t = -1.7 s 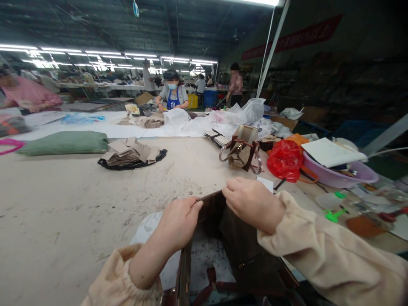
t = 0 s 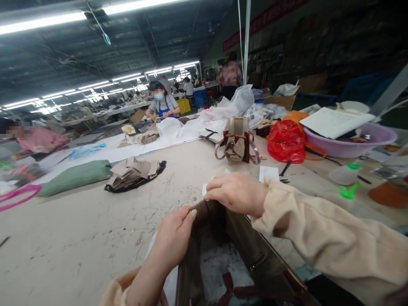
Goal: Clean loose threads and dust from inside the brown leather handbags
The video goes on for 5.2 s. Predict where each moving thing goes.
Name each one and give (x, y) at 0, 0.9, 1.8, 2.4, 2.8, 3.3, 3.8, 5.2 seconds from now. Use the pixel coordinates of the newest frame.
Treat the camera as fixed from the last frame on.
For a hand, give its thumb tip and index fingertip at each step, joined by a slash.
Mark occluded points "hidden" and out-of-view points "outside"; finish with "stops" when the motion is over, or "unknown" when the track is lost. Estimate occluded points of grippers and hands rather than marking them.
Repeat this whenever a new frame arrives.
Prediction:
brown leather handbag: (222, 255) (223, 265) (229, 254) (235, 293) (235, 293) (228, 273) (228, 271) (231, 265)
small white wiping cloth: (206, 189) (247, 193) outside outside outside (301, 286) (281, 264) outside
left hand: (195, 210)/(197, 223) (198, 209)/(199, 217) (191, 203)/(200, 213) outside outside/(253, 261) outside/(261, 260) (304, 304)/(258, 253) (295, 286)/(253, 245)
right hand: (213, 197)/(209, 201) (239, 184)/(233, 185) outside outside/(326, 289) (316, 290)/(297, 275) (282, 258)/(279, 261) (283, 258)/(282, 265) outside

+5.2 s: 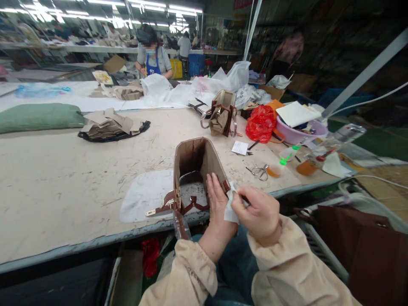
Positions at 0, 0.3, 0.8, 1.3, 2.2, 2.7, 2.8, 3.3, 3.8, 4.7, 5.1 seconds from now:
brown leather handbag: (198, 177) (197, 177) (197, 174) (197, 175) (194, 174) (193, 173) (193, 173) (200, 173) (199, 174) (199, 160) (200, 162)
small white wiping cloth: (231, 206) (241, 196) (229, 200) (244, 192) (233, 203) (229, 173) (228, 173) (229, 198) (245, 225) (199, 167) (195, 173)
left hand: (233, 195)/(214, 175) (233, 199)/(215, 176) (237, 198)/(214, 175) (228, 202)/(215, 175) (229, 198)/(210, 174) (223, 202)/(212, 175) (222, 202)/(210, 175) (225, 201)/(212, 177) (192, 203)/(194, 189) (190, 188)/(193, 191) (188, 190)/(195, 195)
right hand: (238, 194)/(236, 199) (245, 186)/(242, 188) (233, 188)/(234, 196) (249, 184)/(245, 185) (246, 211)/(236, 209) (234, 188)/(223, 176) (229, 188)/(218, 178) (231, 212)/(219, 210) (253, 219)/(249, 208) (189, 190)/(180, 188) (188, 188)/(184, 192)

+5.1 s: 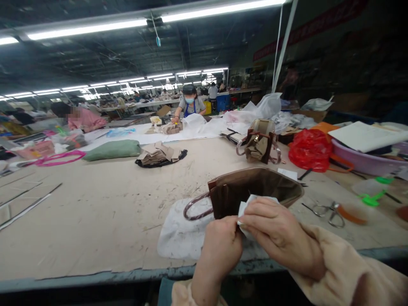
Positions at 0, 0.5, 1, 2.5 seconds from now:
brown leather handbag: (249, 192) (243, 191) (233, 202) (235, 205)
small white wiping cloth: (250, 207) (250, 203) (260, 190) (213, 182)
left hand: (236, 227)/(244, 234) (241, 223)/(245, 225) (214, 204)/(214, 195) (214, 191)/(216, 192)
right hand: (244, 226)/(239, 229) (258, 221)/(244, 213) (258, 182)/(252, 183) (214, 181)/(216, 184)

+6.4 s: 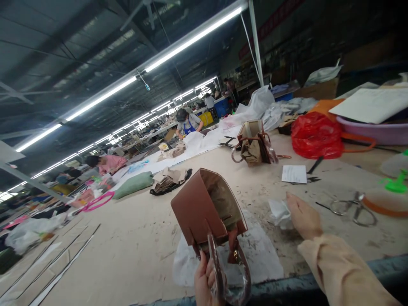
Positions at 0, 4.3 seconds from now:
brown leather handbag: (209, 211) (104, 247)
brown leather handbag: (254, 144) (230, 221)
small white wiping cloth: (279, 213) (264, 233)
left hand: (205, 251)/(212, 254) (60, 302)/(83, 282)
right hand: (286, 198)/(284, 195) (229, 148)/(270, 177)

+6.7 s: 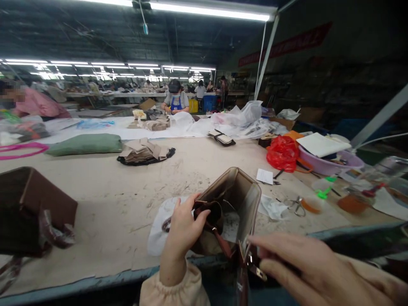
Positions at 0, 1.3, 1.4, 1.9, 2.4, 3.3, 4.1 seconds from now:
left hand: (206, 210)/(202, 195) (208, 206)/(210, 200) (208, 205)/(209, 199) (207, 200)/(209, 198) (207, 199)/(209, 197) (213, 196)/(214, 193) (212, 195)/(212, 196)

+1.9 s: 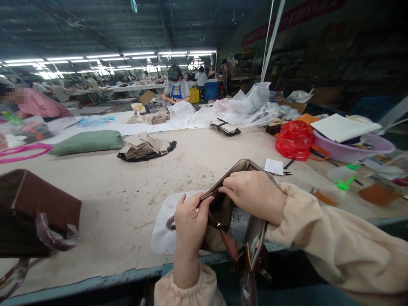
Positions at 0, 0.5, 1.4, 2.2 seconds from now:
left hand: (210, 198)/(212, 195) (209, 196)/(212, 194) (216, 192)/(218, 189) (215, 192)/(215, 192)
right hand: (222, 188)/(231, 192) (222, 185)/(229, 189) (225, 183)/(229, 188) (234, 179)/(237, 182)

